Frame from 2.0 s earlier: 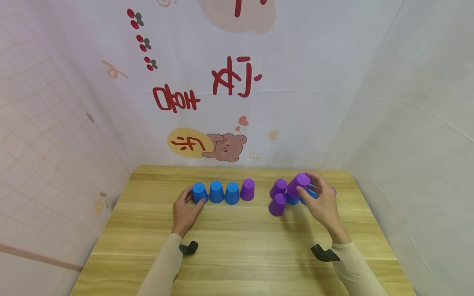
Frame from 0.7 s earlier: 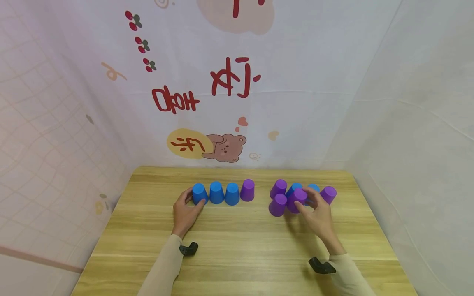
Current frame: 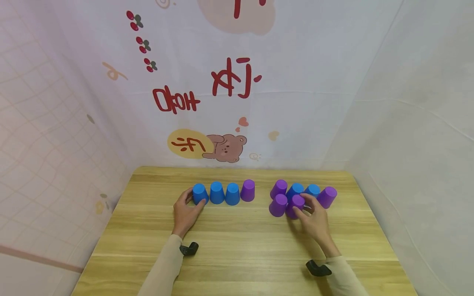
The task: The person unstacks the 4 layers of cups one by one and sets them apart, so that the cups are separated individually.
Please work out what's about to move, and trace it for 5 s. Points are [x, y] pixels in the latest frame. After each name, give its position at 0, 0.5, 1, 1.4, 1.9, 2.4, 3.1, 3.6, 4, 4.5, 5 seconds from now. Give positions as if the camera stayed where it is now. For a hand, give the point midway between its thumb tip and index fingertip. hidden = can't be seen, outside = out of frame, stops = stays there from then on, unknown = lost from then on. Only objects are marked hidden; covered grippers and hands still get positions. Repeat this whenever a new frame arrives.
right hand: [298, 203] [297, 205] [298, 204] [298, 203] [297, 197] [285, 188] [261, 180] [251, 181] [248, 182] [248, 184] [248, 186]

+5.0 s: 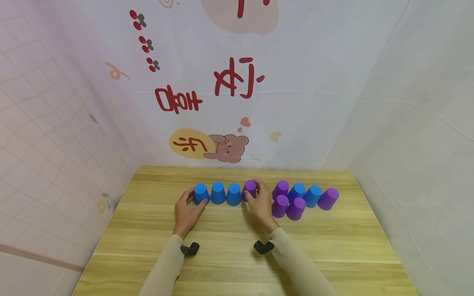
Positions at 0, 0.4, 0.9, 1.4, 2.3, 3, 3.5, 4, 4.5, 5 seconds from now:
purple plastic cup: [249, 190] [251, 187] [253, 177] [254, 173] [287, 181] [312, 188] [325, 192] [326, 199] [320, 204] [316, 208]
right hand: [249, 186] [251, 183] [253, 173] [254, 168] [289, 177] [316, 184] [329, 187] [330, 195] [324, 200] [320, 203]

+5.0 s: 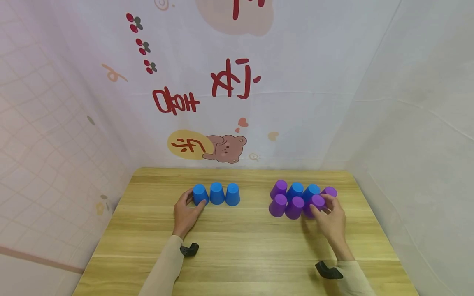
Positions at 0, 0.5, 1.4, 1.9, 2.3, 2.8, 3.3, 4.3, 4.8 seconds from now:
right hand: [318, 202] [316, 204] [316, 206] [316, 204] [317, 203] [317, 198] [300, 192] [259, 189] [241, 188]

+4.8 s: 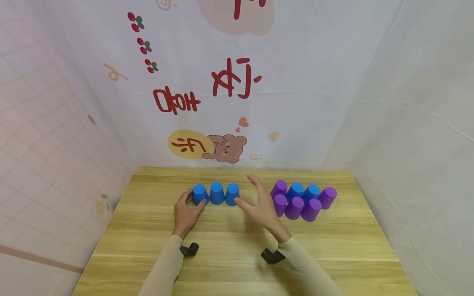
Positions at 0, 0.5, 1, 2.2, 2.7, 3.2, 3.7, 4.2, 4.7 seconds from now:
blue plastic cup: [233, 194] [233, 194] [233, 194] [232, 194] [233, 195] [234, 193] [236, 187] [244, 183] [260, 184]
right hand: [241, 188] [231, 188] [231, 189] [231, 191] [232, 191] [234, 188] [236, 183] [245, 180] [262, 182]

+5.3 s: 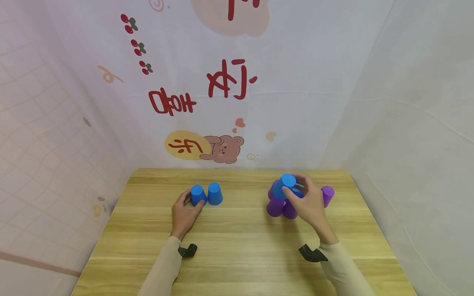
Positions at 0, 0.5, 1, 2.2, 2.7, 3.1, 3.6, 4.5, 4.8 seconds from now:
blue plastic cup: [284, 187] [307, 190] [326, 194] [332, 205] [327, 208] stops
right hand: [288, 183] [312, 187] [334, 190] [339, 202] [334, 205] [332, 207] [332, 208] [335, 205] [337, 202]

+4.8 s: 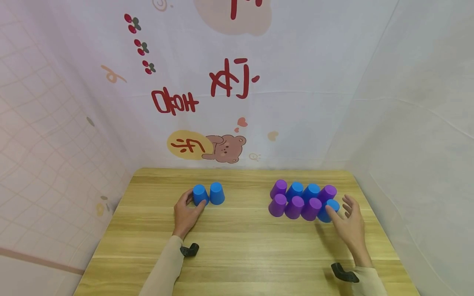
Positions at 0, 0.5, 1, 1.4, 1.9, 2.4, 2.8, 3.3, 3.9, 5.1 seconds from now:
right hand: [339, 202] [333, 193] [310, 187] [292, 183] [264, 182] [242, 184] [231, 186] [221, 185] [216, 188] [215, 189]

